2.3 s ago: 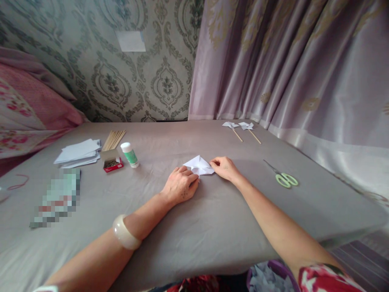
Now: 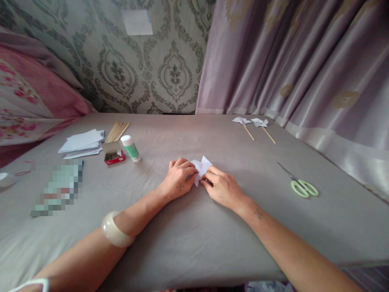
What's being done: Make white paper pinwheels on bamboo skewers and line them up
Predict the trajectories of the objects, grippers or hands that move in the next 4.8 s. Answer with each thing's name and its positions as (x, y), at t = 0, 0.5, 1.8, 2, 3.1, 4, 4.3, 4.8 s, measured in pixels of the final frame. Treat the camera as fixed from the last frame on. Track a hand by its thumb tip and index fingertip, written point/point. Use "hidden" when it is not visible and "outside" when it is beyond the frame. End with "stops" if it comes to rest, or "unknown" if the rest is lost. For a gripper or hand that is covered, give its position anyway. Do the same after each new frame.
right hand: (202, 181)/(202, 182) (203, 178)/(202, 181) (204, 173)/(204, 168) (204, 172)/(204, 167) (203, 172)/(202, 172) (202, 171)/(199, 172) (205, 174)/(200, 174) (206, 172)/(200, 173)

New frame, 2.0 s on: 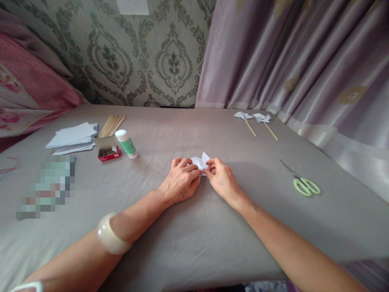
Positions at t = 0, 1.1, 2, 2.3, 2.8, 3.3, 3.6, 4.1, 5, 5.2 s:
left hand: (199, 177)/(202, 177) (198, 178)/(203, 178) (199, 178)/(203, 178) (198, 178)/(202, 178) (197, 177)/(201, 177) (187, 165)/(192, 164) (184, 163)/(189, 163) stops
right hand: (205, 170)/(205, 165) (204, 169)/(202, 169) (203, 168)/(199, 169) (206, 172)/(200, 172) (207, 169)/(201, 171) (209, 167)/(199, 165) (212, 164)/(203, 162) (207, 169)/(200, 168) (203, 166)/(200, 169) (209, 163)/(201, 163)

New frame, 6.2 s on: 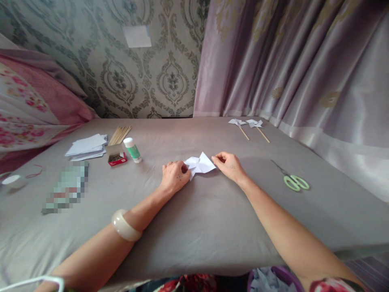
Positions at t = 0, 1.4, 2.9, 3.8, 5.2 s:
white folded paper pinwheel: (200, 165) (191, 163) (197, 166) stops
left hand: (187, 171)/(187, 173) (178, 157)/(179, 156) (193, 176)/(197, 178) (193, 176)/(198, 176) (196, 176)/(199, 176)
right hand: (213, 158)/(214, 161) (199, 174)/(197, 177) (201, 171)/(198, 173) (201, 170)/(199, 169) (201, 169)/(198, 169)

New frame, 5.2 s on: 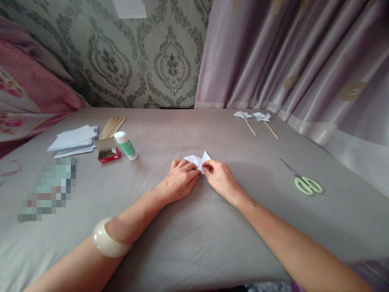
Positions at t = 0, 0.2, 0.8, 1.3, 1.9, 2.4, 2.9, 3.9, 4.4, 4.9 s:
left hand: (199, 177)/(202, 176) (199, 177)/(202, 175) (199, 177)/(202, 176) (199, 177)/(202, 176) (196, 173)/(199, 174) (182, 159)/(186, 161) (179, 158)/(184, 160) (171, 156)/(176, 157) (167, 154)/(170, 154) (167, 155)/(169, 156)
right hand: (204, 168)/(201, 168) (204, 168)/(200, 168) (204, 168)/(199, 167) (203, 168)/(199, 168) (205, 167)/(201, 171) (205, 168)/(201, 169) (210, 167)/(201, 165) (212, 158)/(206, 158) (226, 167)/(224, 169) (225, 166)/(225, 169)

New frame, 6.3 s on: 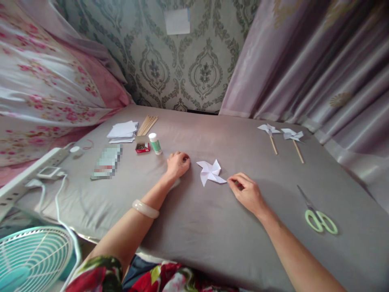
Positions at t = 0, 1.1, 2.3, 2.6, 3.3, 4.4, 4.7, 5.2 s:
left hand: (188, 159)/(190, 159) (189, 159)/(192, 158) (195, 165)/(196, 165) (199, 168)/(201, 169) (203, 176)/(206, 178) stops
right hand: (228, 182)/(227, 182) (211, 180)/(211, 182) (212, 173)/(210, 175) (208, 176)/(208, 177) (210, 177)/(209, 177) (210, 176)/(212, 176) (210, 176)/(212, 176) (215, 173)/(213, 173)

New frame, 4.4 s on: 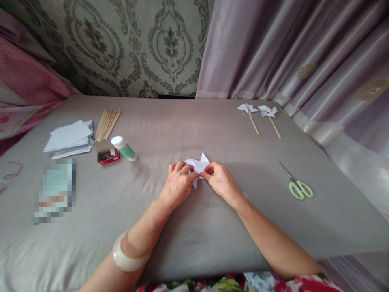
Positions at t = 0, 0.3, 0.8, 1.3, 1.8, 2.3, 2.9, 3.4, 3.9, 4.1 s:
green and white glue stick: (124, 148) (124, 148) (124, 148) (124, 148) (124, 148) (124, 148) (124, 148) (124, 148) (135, 147) (182, 154)
left hand: (193, 177)/(200, 176) (193, 177)/(200, 176) (194, 178)/(199, 178) (194, 178)/(198, 178) (186, 169)/(192, 169) (174, 163)/(181, 163) (180, 165)/(187, 165) (132, 157)/(112, 153) (147, 147)/(141, 146) (188, 162)/(182, 150)
right hand: (201, 173)/(203, 172) (201, 173)/(203, 172) (206, 170)/(204, 170) (204, 176)/(198, 174) (201, 174)/(200, 178) (206, 167)/(198, 170) (202, 181)/(201, 179) (216, 175)/(205, 175) (218, 171)/(210, 171) (204, 172)/(201, 160)

